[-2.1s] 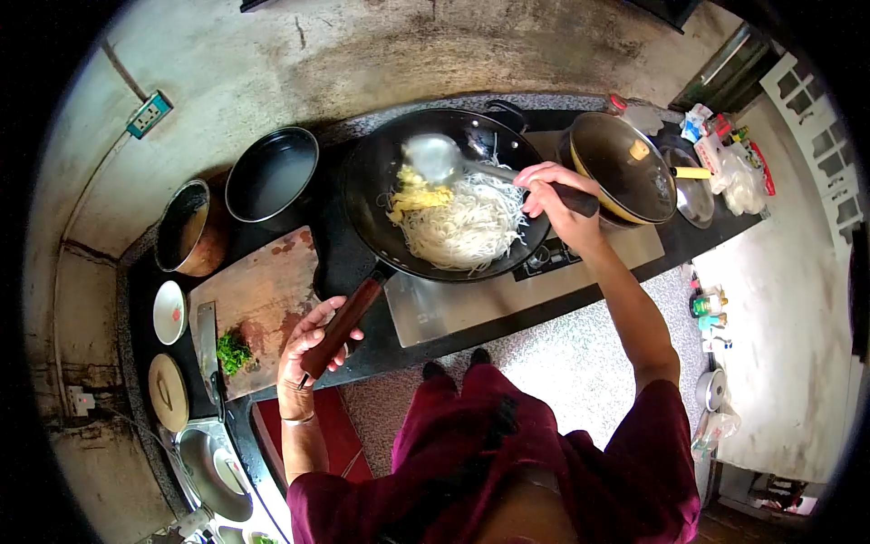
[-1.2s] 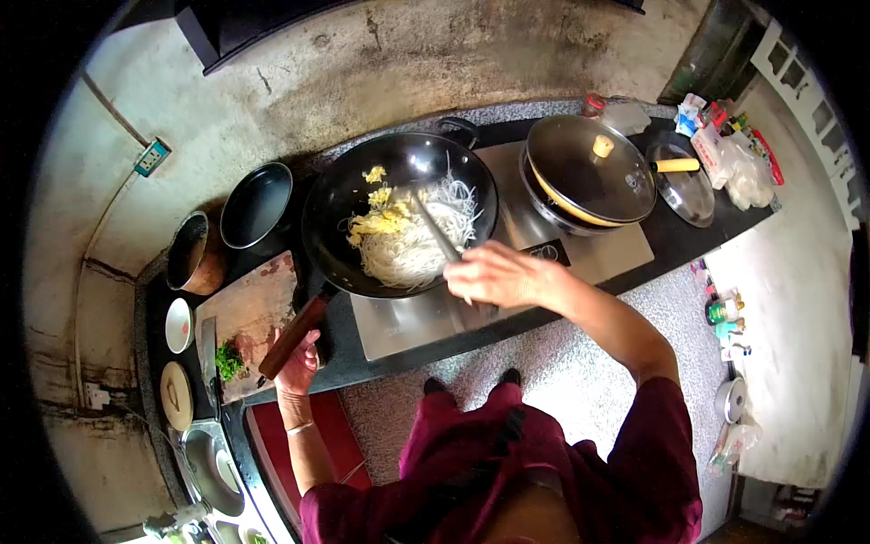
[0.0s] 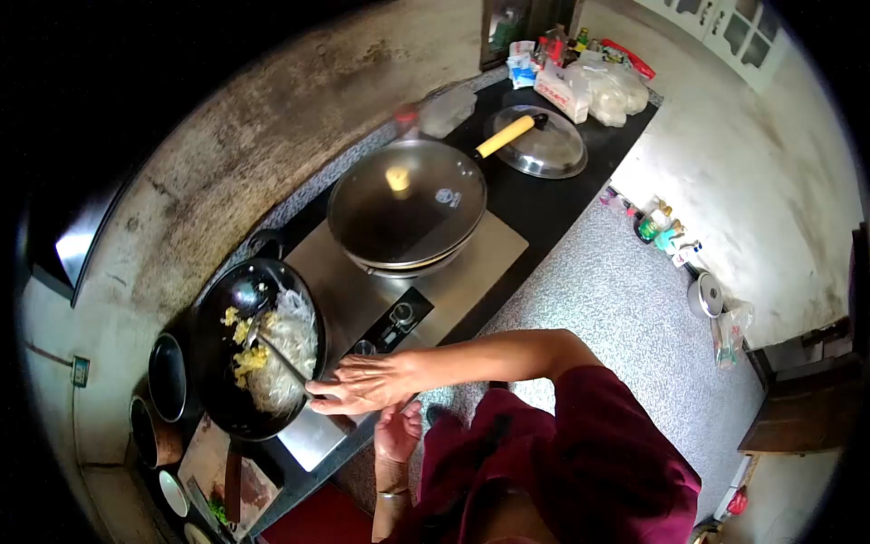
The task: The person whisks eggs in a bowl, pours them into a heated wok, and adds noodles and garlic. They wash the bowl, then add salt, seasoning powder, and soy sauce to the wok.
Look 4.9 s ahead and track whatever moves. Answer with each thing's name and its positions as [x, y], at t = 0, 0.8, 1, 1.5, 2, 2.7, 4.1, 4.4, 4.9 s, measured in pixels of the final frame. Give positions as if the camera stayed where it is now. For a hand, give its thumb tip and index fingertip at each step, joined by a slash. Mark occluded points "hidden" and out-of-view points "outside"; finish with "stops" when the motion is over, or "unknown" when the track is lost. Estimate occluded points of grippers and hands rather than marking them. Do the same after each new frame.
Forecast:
left hand: [387, 405]/[403, 392] [570, 188]/[560, 184] [530, 162]/[518, 157] [479, 141]/[469, 139] [466, 123]/[449, 137] [443, 126]/[437, 128] [456, 138]/[450, 137] stops
right hand: [349, 397]/[323, 396] [605, 173]/[603, 155] [567, 130]/[561, 122] [469, 108]/[470, 113] [459, 81]/[458, 84] [460, 113]/[459, 113] [468, 112]/[467, 116] [466, 111]/[466, 115] [463, 124]/[461, 128]

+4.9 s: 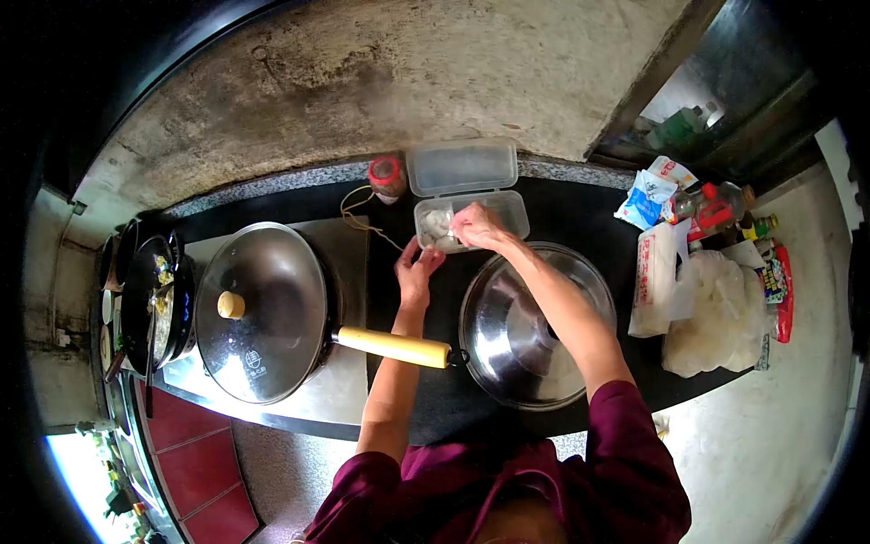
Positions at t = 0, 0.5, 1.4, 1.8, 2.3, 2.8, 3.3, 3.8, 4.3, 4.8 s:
small metal spoon: [449, 226] [454, 226] [412, 215] [189, 278] [121, 309] [131, 301] [143, 296] [138, 304] [140, 309] [134, 312]
left hand: [431, 246]/[427, 235] [431, 254]/[431, 243] [417, 374]/[409, 356] [370, 402]/[369, 381] [299, 419]/[298, 402] [282, 411]/[282, 395] [287, 411]/[286, 394] [286, 413]/[286, 397] [288, 414]/[287, 398] [297, 416]/[297, 398]
right hand: [456, 232]/[452, 234] [474, 223]/[473, 226] [455, 206]/[450, 213] [214, 259]/[214, 265] [132, 299]/[134, 303] [140, 292]/[142, 295] [151, 286]/[154, 290] [145, 294]/[147, 298] [148, 300]/[151, 303] [145, 303]/[147, 306]

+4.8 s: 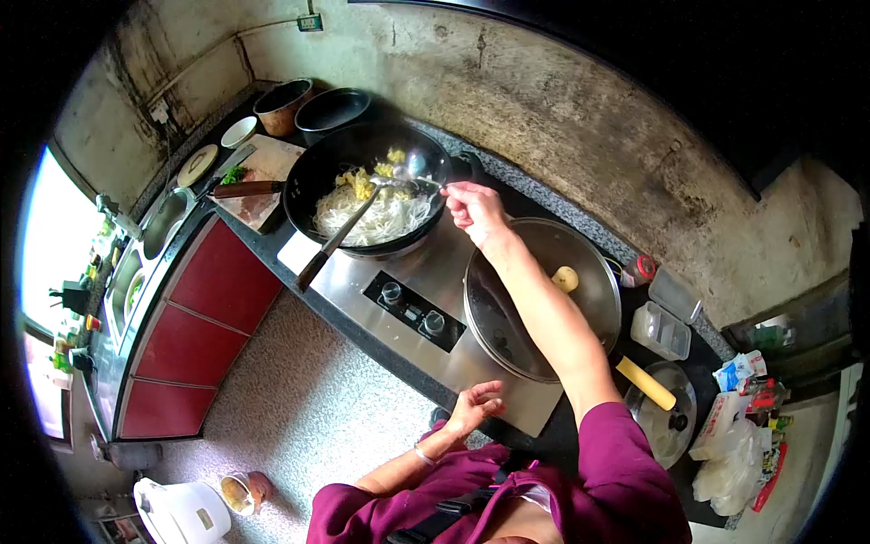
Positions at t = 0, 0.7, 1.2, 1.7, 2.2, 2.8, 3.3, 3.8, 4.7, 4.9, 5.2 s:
small metal spoon: [420, 180] [421, 183] [540, 173] [684, 333] [666, 326] hidden hidden hidden hidden hidden hidden
left hand: [498, 401]/[500, 385] [501, 416]/[503, 400] [520, 424]/[521, 408] [604, 429]/[606, 416] [641, 366]/[629, 345] [649, 334]/[638, 324] [663, 333]/[651, 329] [682, 379]/[680, 363] [733, 427]/[736, 420] [742, 408]/[745, 401] [741, 398]/[744, 388]
right hand: [452, 188]/[449, 193] [449, 192]/[445, 196] [572, 196]/[565, 199] [692, 342]/[689, 343] [707, 319]/[708, 321] [722, 337]/[706, 338] [717, 419]/[707, 420] [752, 386]/[750, 374] [774, 471]/[772, 467] [762, 487]/[761, 483] [767, 488]/[768, 483]

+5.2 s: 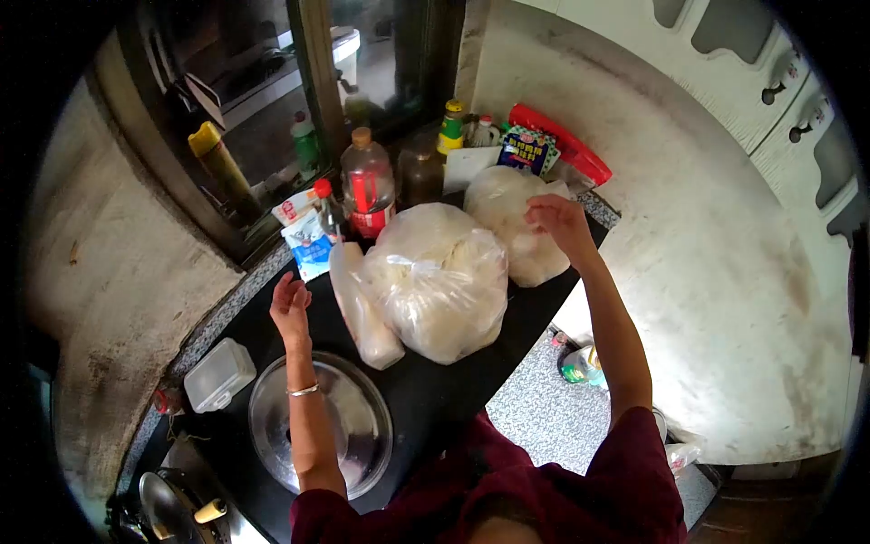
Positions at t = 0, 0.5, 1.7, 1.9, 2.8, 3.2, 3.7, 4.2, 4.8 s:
blue seasoning pouch with green checked border: [525, 151] [523, 148] [319, 366] [284, 523] outside outside outside outside outside
small green screw cap: hidden hidden [202, 359] outside outside outside outside outside hidden
left hand: [301, 286]/[291, 273] [331, 248]/[320, 235] [327, 434]/[257, 405] [304, 518]/[248, 507] outside outside outside outside unknown
right hand: [534, 212]/[527, 206] [536, 141]/[541, 127] [315, 290]/[324, 268] [271, 506]/[263, 512] outside outside outside outside outside

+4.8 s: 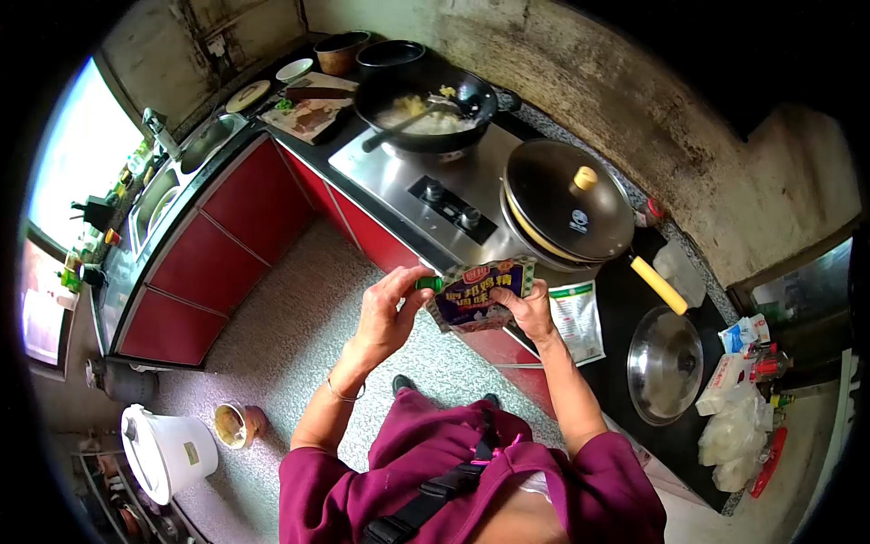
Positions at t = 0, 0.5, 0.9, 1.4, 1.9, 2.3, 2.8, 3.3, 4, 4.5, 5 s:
blue seasoning pouch with green checked border: [478, 295] [363, 235] [339, 183] [360, 160] [338, 149] [315, 157] [385, 157] [403, 153] [355, 110] [422, 139] [343, 81]
small green screw cap: [424, 284] [296, 209] [288, 165] [314, 121] [299, 105] [272, 104] [306, 122] [295, 104] stops
left hand: [431, 293]/[431, 272] [310, 213]/[309, 208] [292, 157]/[289, 177] [319, 143]/[321, 121] [305, 116]/[313, 123] [284, 112]/[288, 123] [312, 126]/[311, 123] [312, 128]/[312, 130] [337, 111]/[352, 122] [360, 83]/[387, 98] [369, 87]/[387, 86]
right hand: [493, 292]/[491, 281] [393, 241]/[388, 223] [352, 186]/[352, 171] [379, 162]/[381, 156] [351, 150]/[357, 148] [324, 162]/[327, 160] [391, 156]/[409, 151] [406, 153]/[426, 150] [368, 180]/[416, 167] [397, 182]/[428, 176] [351, 84]/[370, 79]

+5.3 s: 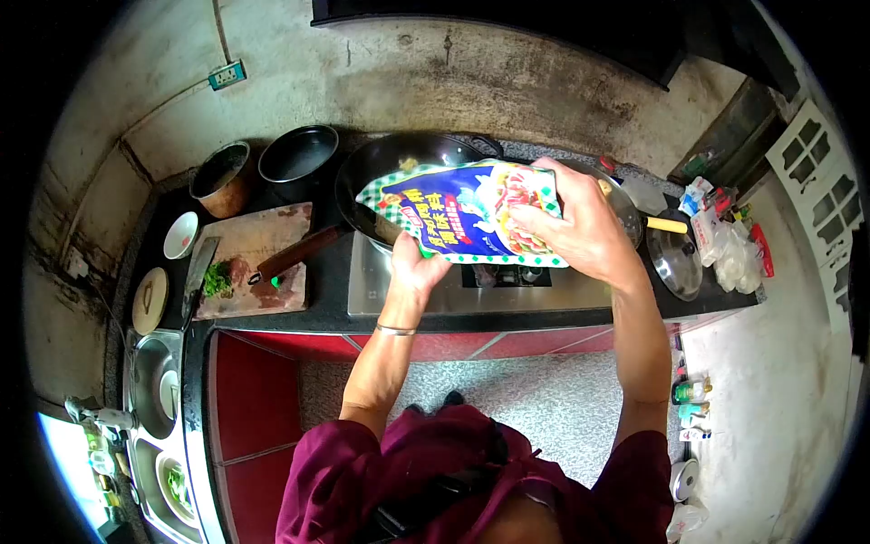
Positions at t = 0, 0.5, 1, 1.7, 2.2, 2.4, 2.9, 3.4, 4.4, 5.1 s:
blue seasoning pouch with green checked border: [469, 212] [502, 247] [512, 260] [518, 258] [525, 260] [533, 253] [545, 253] [541, 250] [478, 224] [496, 242]
left hand: [418, 212]/[442, 195] [400, 204]/[452, 192] [408, 208]/[461, 194] [411, 215]/[464, 202] [414, 210]/[466, 196] [377, 190]/[430, 172] [398, 162]/[378, 148] [368, 140]/[380, 127] [384, 199]/[430, 187] [390, 183]/[438, 165]
right hand: [518, 215]/[522, 195] [549, 272]/[547, 256] [552, 291]/[552, 275] [563, 291]/[564, 276] [563, 291]/[561, 279] [567, 291]/[565, 278] [572, 295]/[573, 278] [565, 287]/[567, 274] [535, 240]/[538, 233] [534, 271]/[533, 259]

